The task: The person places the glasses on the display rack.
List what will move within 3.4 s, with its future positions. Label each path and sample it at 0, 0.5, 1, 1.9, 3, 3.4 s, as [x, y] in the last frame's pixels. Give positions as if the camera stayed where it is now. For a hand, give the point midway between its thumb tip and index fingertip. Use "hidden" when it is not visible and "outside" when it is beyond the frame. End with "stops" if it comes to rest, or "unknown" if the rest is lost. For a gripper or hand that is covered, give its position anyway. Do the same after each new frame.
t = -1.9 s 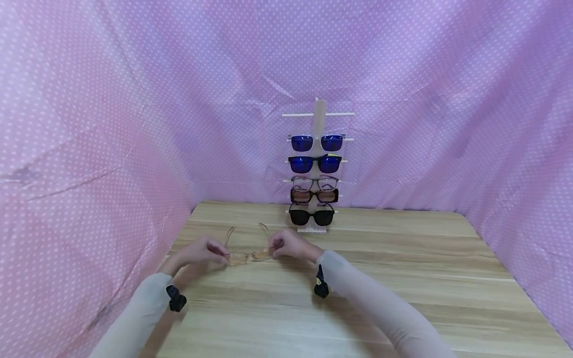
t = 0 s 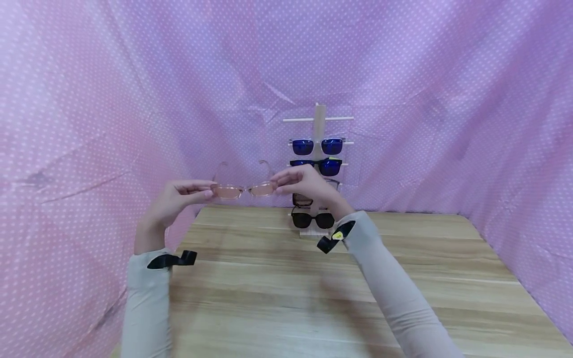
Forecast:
clear pink-tinted glasses: [244, 189] [253, 166] [286, 145] [323, 134] [320, 122] [319, 121]
left hand: [208, 193] [211, 167] [244, 144] [289, 127] [288, 115] [288, 114]
right hand: [271, 186] [285, 161] [322, 140] [356, 132] [348, 114] [347, 113]

